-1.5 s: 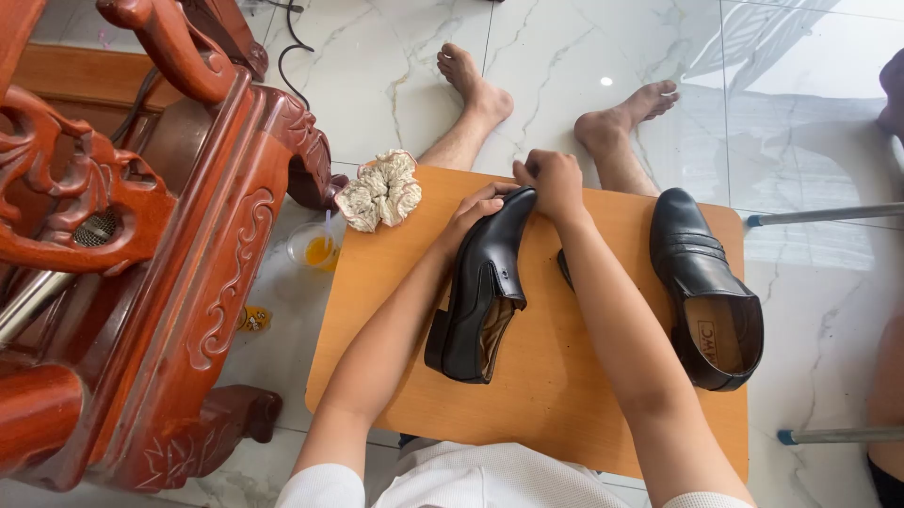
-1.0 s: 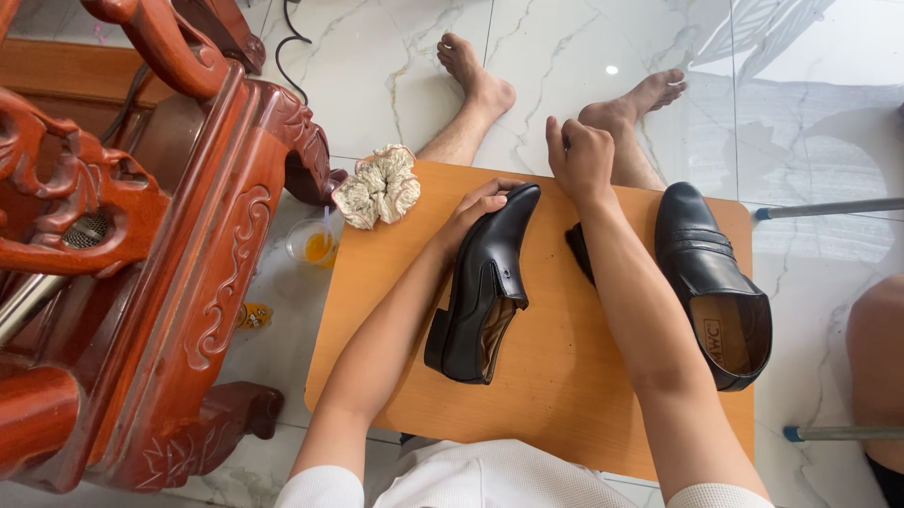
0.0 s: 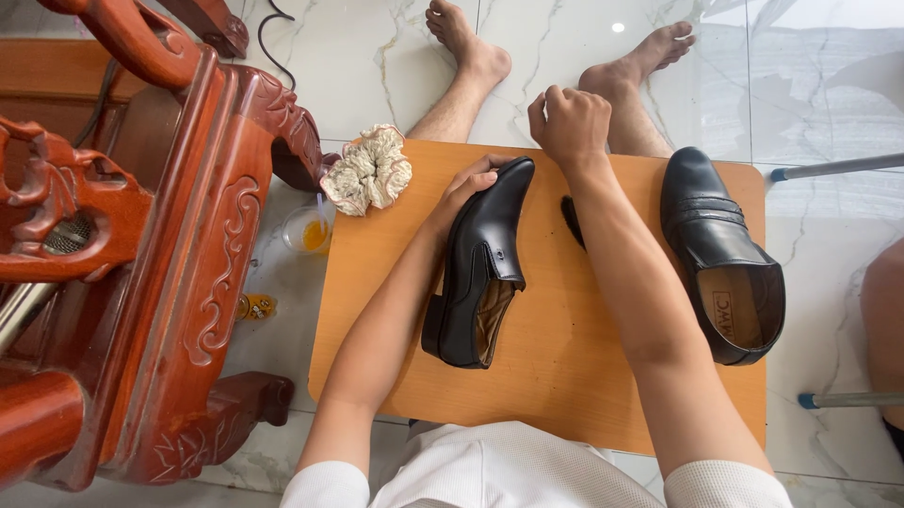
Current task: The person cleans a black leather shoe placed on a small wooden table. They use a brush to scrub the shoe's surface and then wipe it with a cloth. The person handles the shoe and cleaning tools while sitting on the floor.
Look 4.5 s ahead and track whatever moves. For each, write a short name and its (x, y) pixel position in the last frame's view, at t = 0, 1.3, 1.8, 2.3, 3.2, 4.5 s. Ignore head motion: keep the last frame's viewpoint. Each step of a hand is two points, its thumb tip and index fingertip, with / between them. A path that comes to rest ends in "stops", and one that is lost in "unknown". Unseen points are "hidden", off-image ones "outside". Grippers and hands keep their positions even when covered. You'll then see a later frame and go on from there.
plain black leather loafer: (477, 265) (476, 264) (474, 270) (460, 277) (467, 275) (463, 268)
black oval shoe brush: (573, 220) (555, 215) (526, 218) (507, 235) (508, 251) (534, 219)
left hand: (489, 177)/(516, 167) (490, 173)/(512, 162) (496, 185)/(518, 178) (504, 174)/(507, 200) (508, 179)/(530, 174) (481, 213)/(518, 189)
right hand: (549, 93)/(556, 113) (550, 224)/(576, 185) (518, 237)/(554, 182) (506, 257)/(520, 201) (502, 275)/(517, 213) (516, 241)/(553, 185)

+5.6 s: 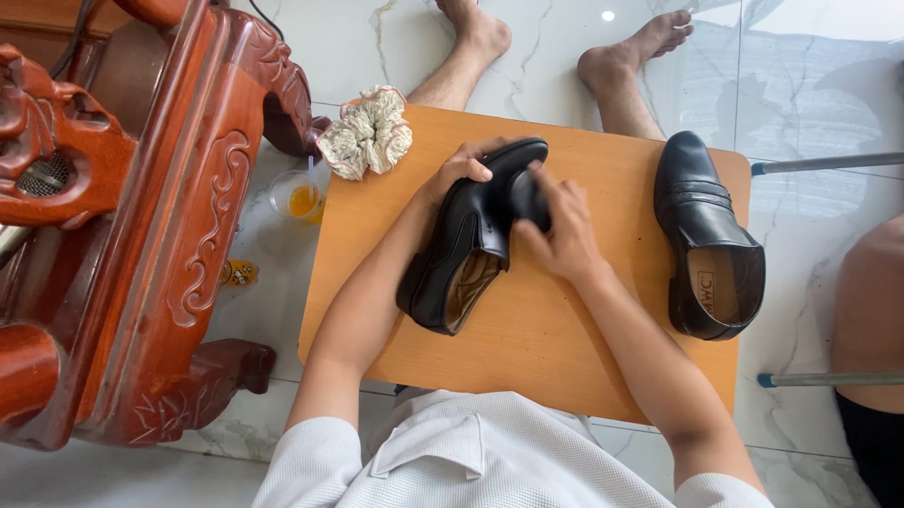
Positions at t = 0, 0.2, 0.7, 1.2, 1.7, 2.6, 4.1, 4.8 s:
plain black leather loafer: (465, 236) (485, 219) (477, 245) (471, 238) (468, 234) (477, 251) (473, 254) (469, 256)
black oval shoe brush: (528, 202) (538, 204) (551, 191) (540, 208) (524, 218) (545, 203) (555, 187) (554, 187)
left hand: (487, 178)/(531, 143) (484, 165)/(519, 113) (516, 167)/(521, 169) (501, 150)/(503, 157) (488, 136)/(487, 155) (515, 180)/(514, 157) (502, 200)/(526, 184) (501, 204)/(517, 189)
right hand: (515, 226)/(535, 162) (523, 228)/(542, 165) (539, 211)/(560, 161) (522, 240)/(547, 172) (519, 251)/(535, 182) (550, 223)/(546, 171) (547, 203)/(569, 164) (542, 203)/(564, 169)

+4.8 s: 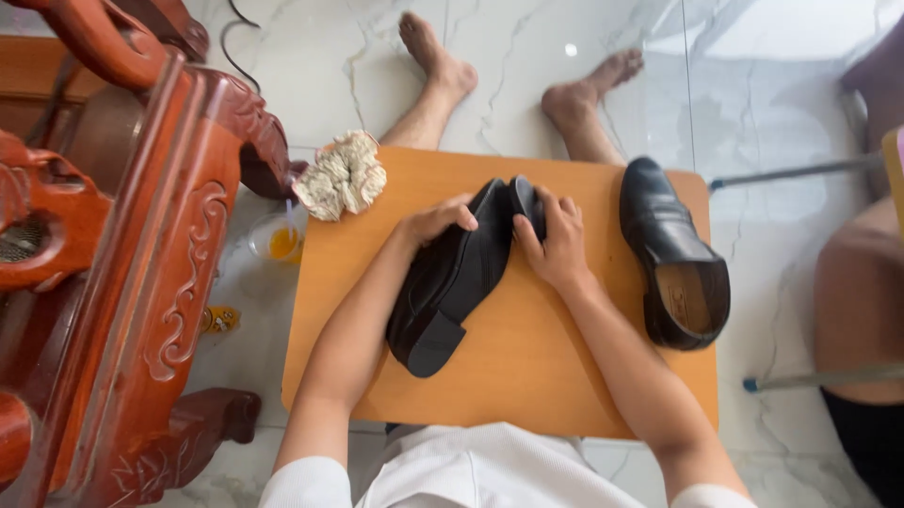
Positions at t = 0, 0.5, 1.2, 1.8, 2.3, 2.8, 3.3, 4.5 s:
plain black leather loafer: (451, 279) (449, 279) (443, 278) (437, 271) (445, 269) (447, 257) stops
black oval shoe brush: (525, 207) (520, 214) (512, 218) (499, 229) (515, 210) (501, 228) (480, 261) (492, 242)
left hand: (477, 226)/(493, 210) (471, 227)/(493, 211) (466, 226)/(492, 202) (460, 219)/(484, 198) (471, 213)/(494, 187) (473, 178)/(490, 172) (475, 180)/(494, 180) (467, 184)/(482, 174)
right hand: (515, 223)/(533, 189) (508, 231)/(525, 192) (499, 233)/(518, 194) (484, 250)/(503, 197) (504, 227)/(522, 190) (486, 248)/(507, 201) (462, 287)/(480, 225) (470, 265)/(495, 207)

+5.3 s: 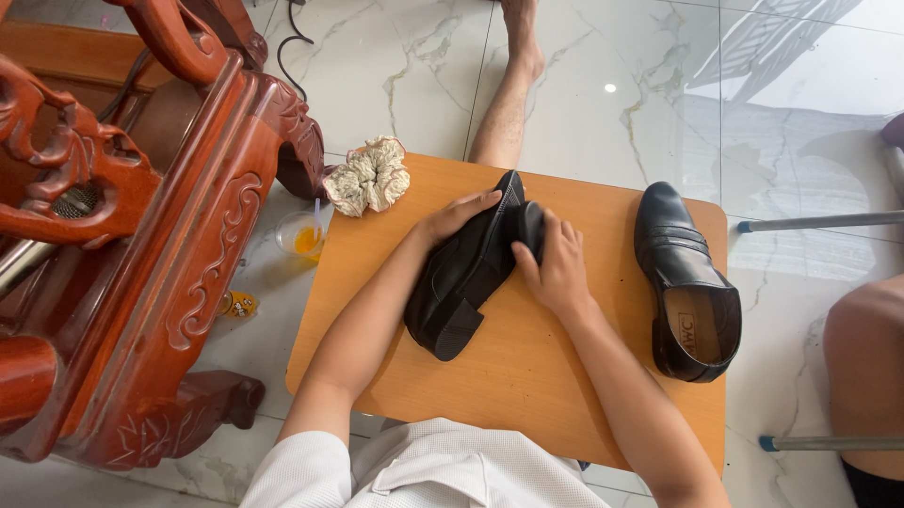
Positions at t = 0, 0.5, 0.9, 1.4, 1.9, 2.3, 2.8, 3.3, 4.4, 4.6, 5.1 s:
black oval shoe brush: (530, 231) (525, 236) (521, 223) (532, 224) (523, 236) (528, 236) (542, 221) (539, 217) (517, 247) (544, 213) (532, 231)
left hand: (501, 195)/(514, 191) (504, 195)/(516, 192) (502, 197)/(516, 189) (502, 202)/(520, 189) (499, 199)/(519, 187) (501, 204)/(522, 194) (502, 229)/(526, 214) (493, 213)/(513, 204) (509, 211)/(523, 193) (509, 229)/(522, 211) (500, 239)/(515, 215)
right hand: (510, 246)/(539, 208) (509, 250)/(533, 211) (519, 237)/(524, 206) (520, 238)/(540, 198) (504, 252)/(526, 209) (510, 254)/(530, 211) (528, 239)/(546, 204) (525, 231)/(547, 198) (499, 270)/(524, 218) (528, 230)/(551, 192) (515, 253)/(536, 199)

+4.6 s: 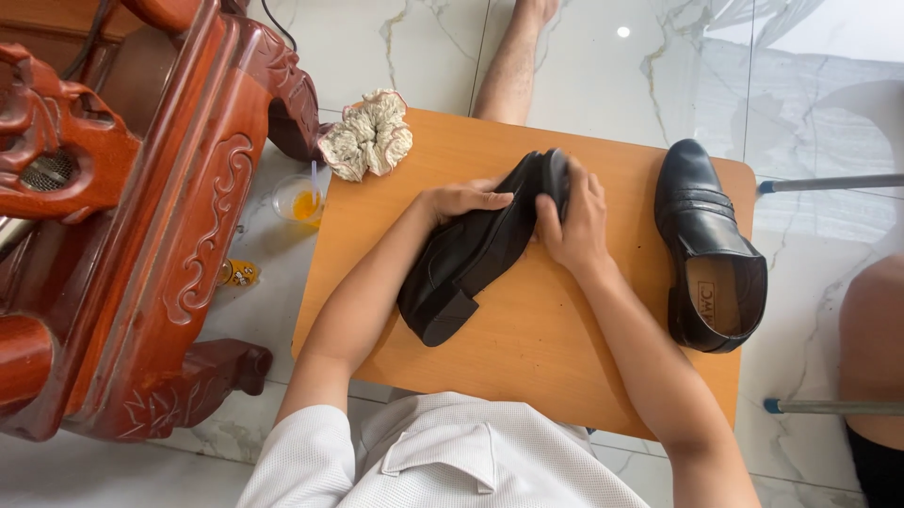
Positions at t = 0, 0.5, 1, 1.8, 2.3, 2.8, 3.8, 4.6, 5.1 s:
plain black leather loafer: (466, 251) (464, 256) (466, 255) (461, 257) (462, 256) (461, 250) (463, 243) (468, 238) (475, 209)
black oval shoe brush: (554, 182) (541, 202) (556, 174) (535, 206) (547, 187) (521, 222) (515, 223) (530, 200) (504, 242)
left hand: (516, 200)/(530, 179) (507, 210)/(523, 183) (507, 215)/(526, 183) (502, 212)/(518, 185) (507, 211)/(525, 189) (510, 183)/(525, 164) (498, 176)/(518, 157) (501, 168)/(516, 143) (463, 133)/(517, 121)
right hand: (537, 201)/(562, 160) (523, 226)/(546, 168) (549, 186)/(570, 152) (525, 230)/(540, 177) (534, 204)/(556, 169) (497, 244)/(522, 193) (496, 253)/(515, 187) (514, 216)/(539, 170) (485, 270)/(500, 205)

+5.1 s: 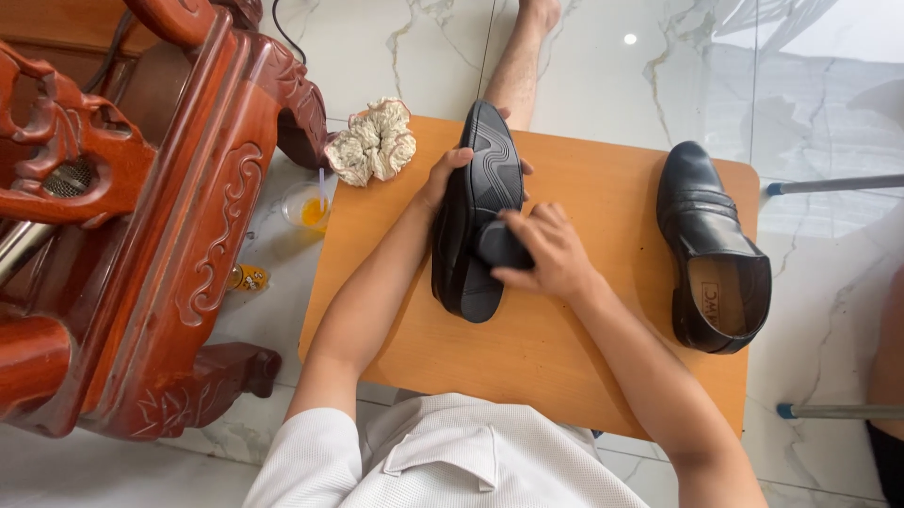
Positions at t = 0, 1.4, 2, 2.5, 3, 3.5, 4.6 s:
plain black leather loafer: (476, 213) (466, 242) (465, 247) (464, 248) (463, 250) (463, 249) (468, 261)
black oval shoe brush: (504, 246) (534, 199) (533, 205) (544, 185) (540, 197) (539, 190) (546, 197)
left hand: (463, 139)/(517, 125) (499, 182)/(525, 167) (501, 193)/(529, 173) (485, 194)/(512, 181) (492, 198)/(522, 185) (491, 198)/(518, 184) (510, 207)/(525, 182)
right hand: (486, 274)/(500, 209) (519, 219)/(543, 174) (518, 226)/(541, 179) (529, 199)/(556, 161) (519, 217)/(545, 169) (524, 211)/(548, 168) (527, 216)/(549, 172)

